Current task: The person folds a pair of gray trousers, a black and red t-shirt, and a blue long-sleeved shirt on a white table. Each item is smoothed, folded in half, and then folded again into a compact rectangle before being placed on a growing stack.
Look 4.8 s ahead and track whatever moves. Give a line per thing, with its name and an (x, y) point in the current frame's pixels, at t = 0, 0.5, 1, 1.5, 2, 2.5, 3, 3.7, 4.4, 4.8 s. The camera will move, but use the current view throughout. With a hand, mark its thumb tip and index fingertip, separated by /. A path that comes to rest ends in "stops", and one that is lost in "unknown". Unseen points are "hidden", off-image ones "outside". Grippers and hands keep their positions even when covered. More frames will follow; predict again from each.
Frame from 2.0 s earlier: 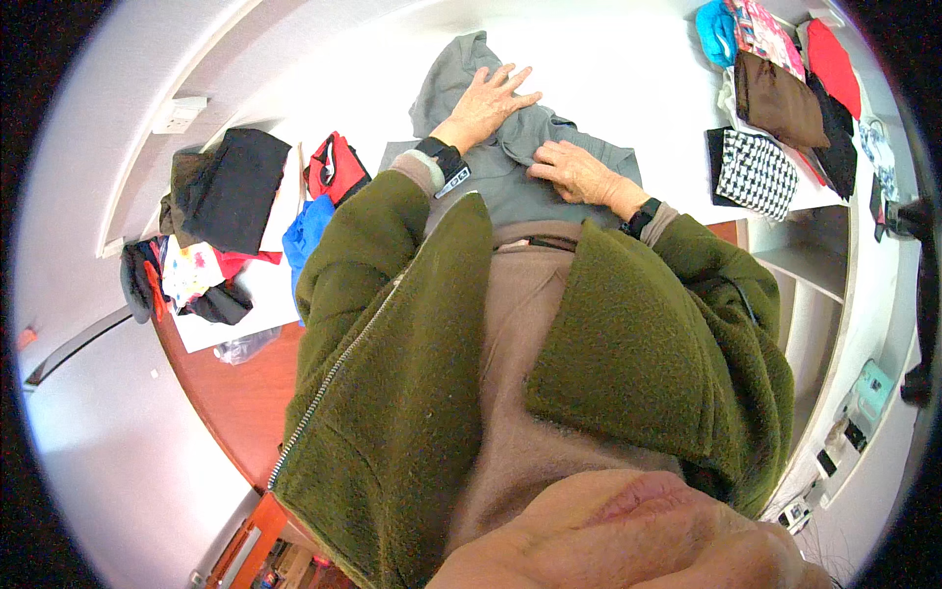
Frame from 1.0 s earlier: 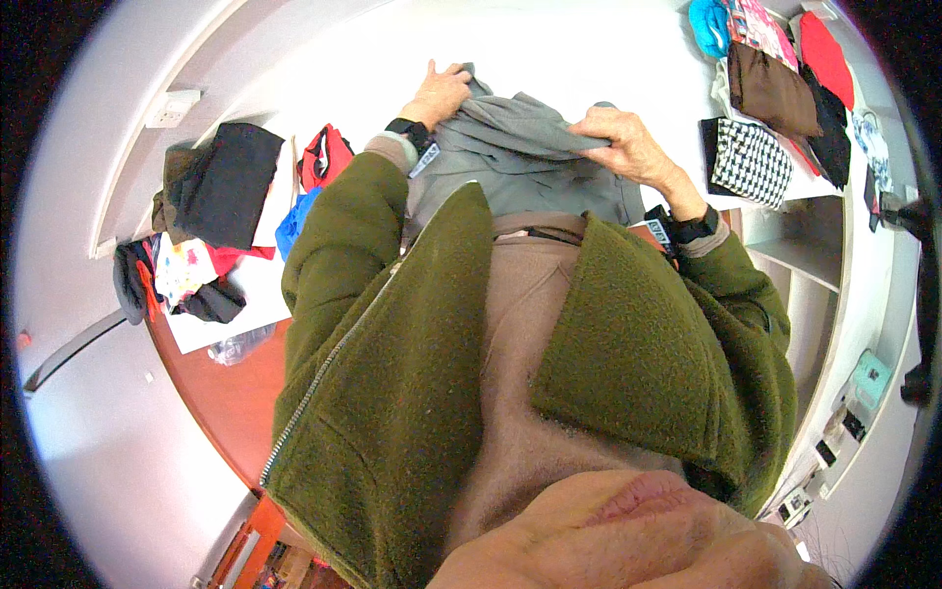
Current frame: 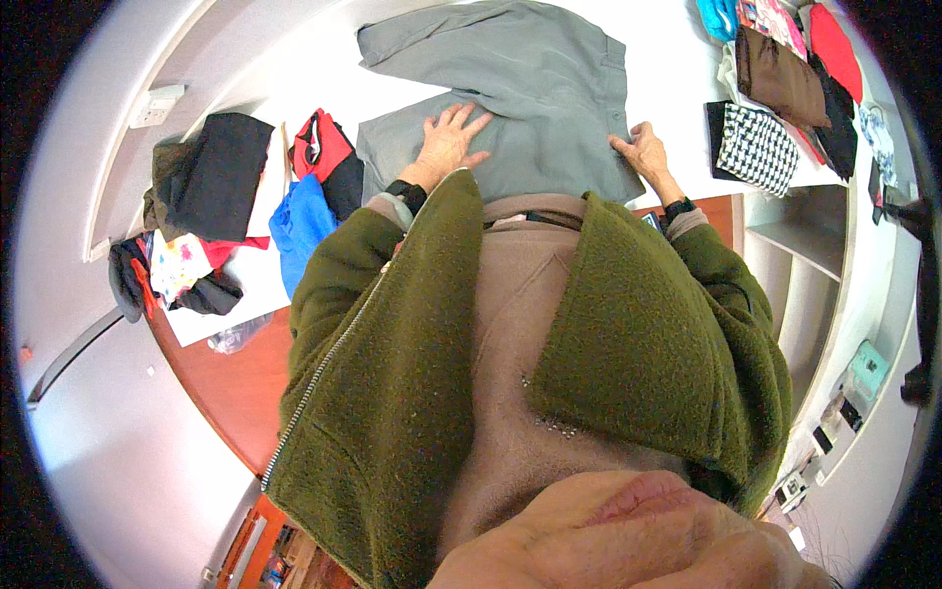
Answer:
gray trousers: (530, 106) (530, 109) (530, 102) (543, 98) (549, 93) (539, 104) (530, 104) (536, 104) (533, 84) (528, 82)
left hand: (483, 155)/(491, 117) (488, 158)/(498, 115) (485, 158)/(498, 113) (501, 152)/(512, 103) (495, 133)/(517, 82) (469, 209)/(482, 185) (469, 209)/(472, 181) (418, 209)/(429, 188) (386, 134)/(389, 132) (379, 132)/(379, 131)
right hand: (609, 138)/(634, 135) (600, 117)/(616, 117) (593, 110)/(607, 103) (633, 111)/(656, 111) (638, 146)/(656, 134) (603, 191)/(604, 155) (623, 179)/(603, 153) (660, 171)/(641, 146) (650, 97)/(654, 90) (649, 81)/(649, 91)

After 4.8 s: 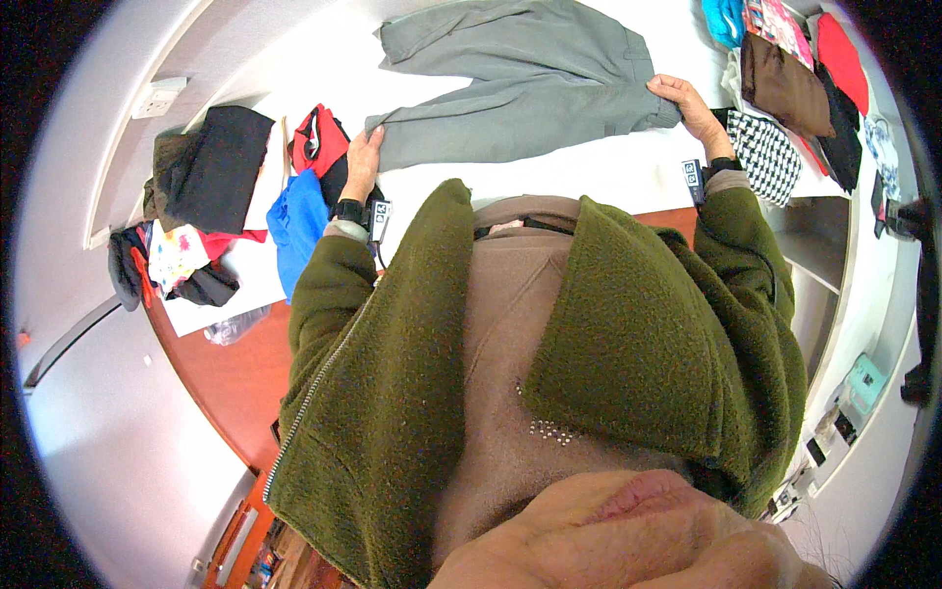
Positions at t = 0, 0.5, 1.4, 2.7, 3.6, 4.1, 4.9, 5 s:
gray trousers: (530, 82) (530, 85) (530, 100) (523, 114) (534, 115) (526, 113) (533, 109) (535, 112)
left hand: (379, 129)/(379, 128) (378, 127)/(377, 132) (391, 186)/(400, 186) (429, 90)/(411, 85) (385, 70)/(381, 80) (383, 74)/(381, 84) (338, 63)/(327, 50) (338, 64)/(322, 48)
right hand: (651, 85)/(651, 95) (642, 114)/(646, 90) (660, 167)/(651, 166) (578, 141)/(545, 125) (600, 84)/(593, 76) (625, 42)/(633, 58) (664, 64)/(646, 64) (667, 75)/(650, 72)

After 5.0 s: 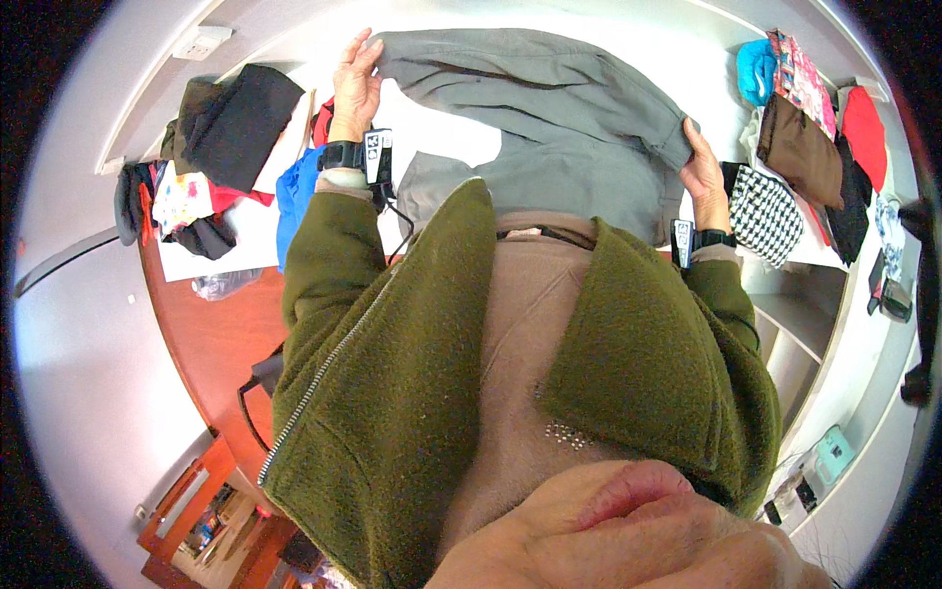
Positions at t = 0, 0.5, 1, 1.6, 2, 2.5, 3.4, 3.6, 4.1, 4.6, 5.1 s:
gray trousers: (552, 133) (552, 143) (546, 147) (543, 150) (547, 133) (543, 128) (553, 132) (544, 132) (549, 124) (544, 130) (538, 142)
left hand: (376, 49)/(365, 31) (392, 86)/(388, 67) (360, 87)/(360, 66) (353, 101)/(354, 90) (366, 30)/(362, 21) (455, 121)/(455, 92) (525, 103)/(530, 59) (465, 81)/(456, 40) (507, 142)/(528, 122) (500, 209)/(516, 177) (475, 243)/(487, 214)
right hand: (687, 121)/(672, 115) (691, 161)/(689, 145) (691, 170)/(705, 147) (701, 170)/(706, 160) (696, 87)/(699, 82) (622, 149)/(636, 122) (603, 159)/(616, 129) (602, 158)/(616, 127) (603, 150)/(618, 119) (602, 145)/(617, 114) (598, 239)/(605, 195)

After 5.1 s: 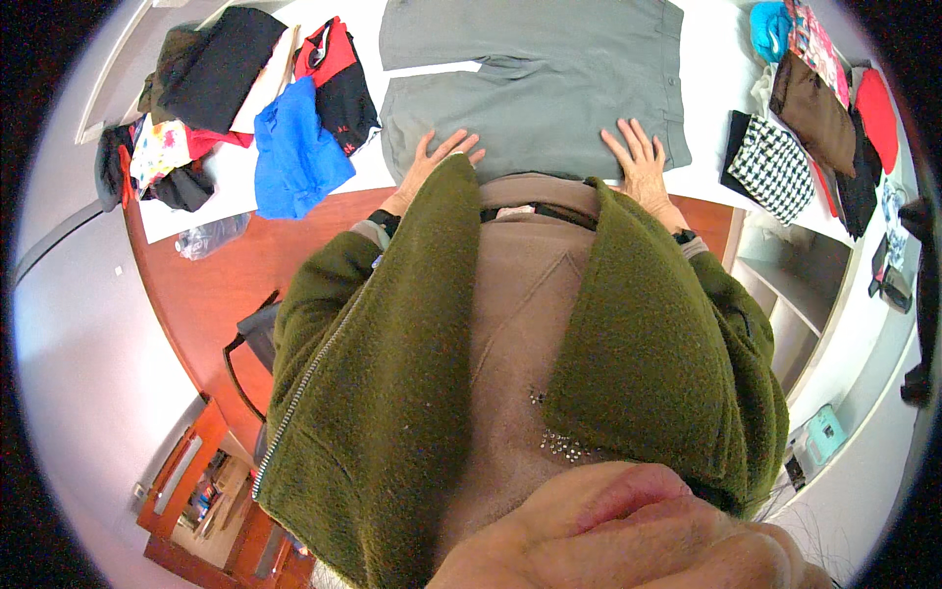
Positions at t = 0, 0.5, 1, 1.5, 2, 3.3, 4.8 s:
gray trousers: (537, 74) (539, 80) (539, 76) (537, 62) (531, 40) (530, 33) (545, 50)
left hand: (467, 178)/(479, 147) (462, 182)/(474, 155) (402, 141)/(401, 125) (381, 89)/(388, 86) (372, 51)/(368, 50) (400, 76)/(363, 52) (502, 70)/(507, 35)
right hand: (599, 178)/(608, 131) (613, 181)/(615, 140) (669, 164)/(655, 136) (678, 109)/(688, 107) (674, 72)/(685, 74) (656, 88)/(691, 87) (593, 82)/(600, 51)

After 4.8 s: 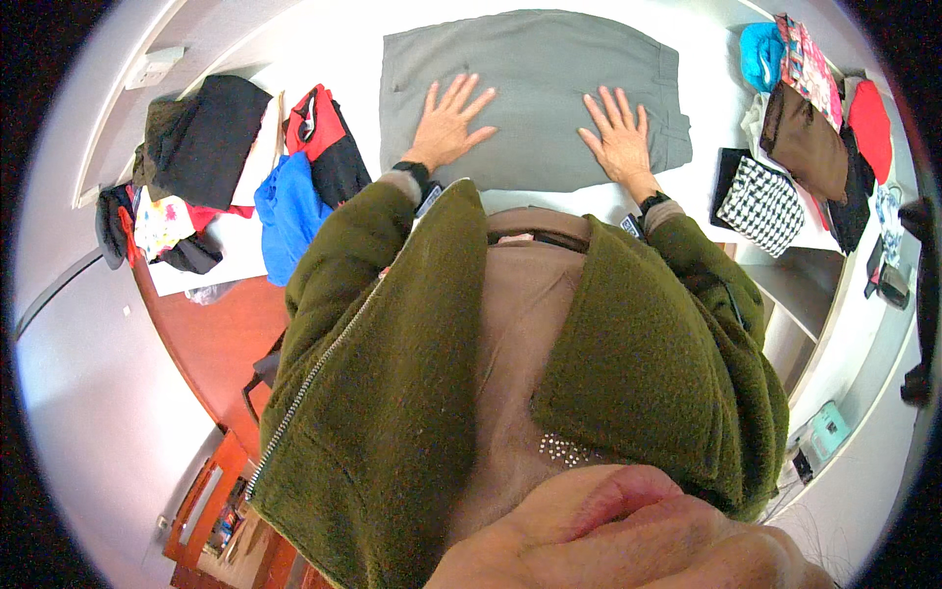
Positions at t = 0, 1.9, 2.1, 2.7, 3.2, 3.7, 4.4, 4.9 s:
gray trousers: (533, 103) (550, 130) (545, 137) (537, 139) (540, 139) (536, 139) (541, 138) (557, 136)
left hand: (492, 128)/(493, 90) (395, 130)/(412, 112) (403, 147)/(420, 136) (406, 185)/(415, 170) (509, 143)/(540, 114) (476, 165)/(479, 120) (500, 157)/(523, 119) (523, 177)/(560, 138)
right hand: (583, 131)/(587, 97) (692, 108)/(682, 94) (688, 130)/(675, 117) (674, 157)/(661, 139) (571, 126)/(560, 97) (590, 131)/(591, 98) (653, 131)/(698, 115) (656, 146)/(664, 135)

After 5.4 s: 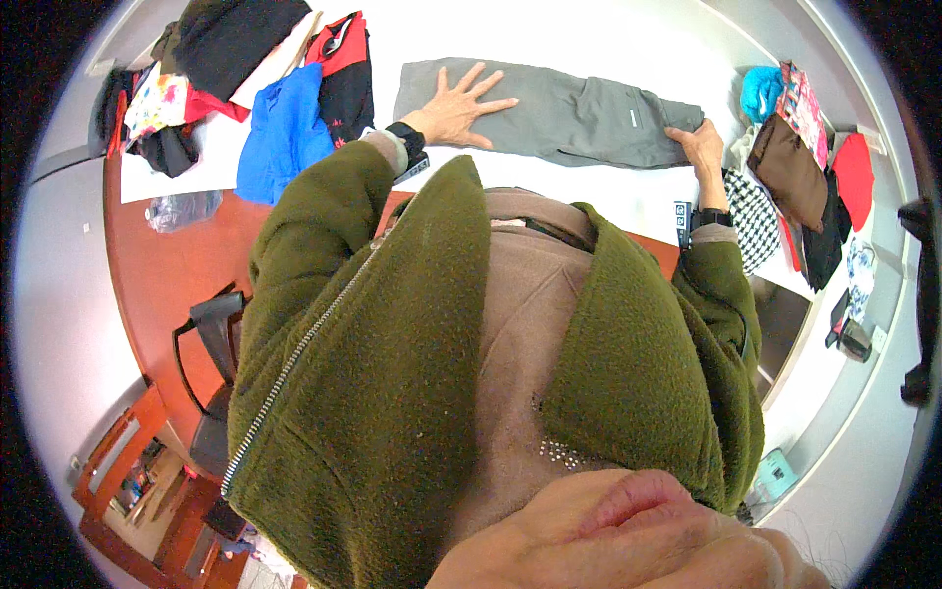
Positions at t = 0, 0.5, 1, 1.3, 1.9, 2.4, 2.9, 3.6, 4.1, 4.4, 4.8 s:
gray trousers: (545, 115) (522, 105) (477, 106) (496, 85) (477, 99) (471, 101) (477, 101) (471, 104) (475, 104) (475, 105) (484, 110)
left hand: (487, 147)/(516, 104) (482, 147)/(498, 103) (446, 131)/(447, 85) (447, 138)/(448, 92) (443, 135)/(443, 92) (418, 86)/(409, 88) (439, 65)/(427, 72) (432, 66)/(413, 74) (453, 80)/(439, 57) (463, 105)/(454, 70) (463, 108)/(454, 71)
right hand: (668, 130)/(696, 126) (557, 46)/(569, 21) (456, 68)/(469, 41) (414, 115)/(440, 80) (473, 113)/(474, 80) (484, 128)/(493, 78) (489, 140)/(498, 78) (498, 148)/(484, 115) (504, 150)/(489, 116) (503, 144)/(492, 113) (521, 80)/(527, 71)

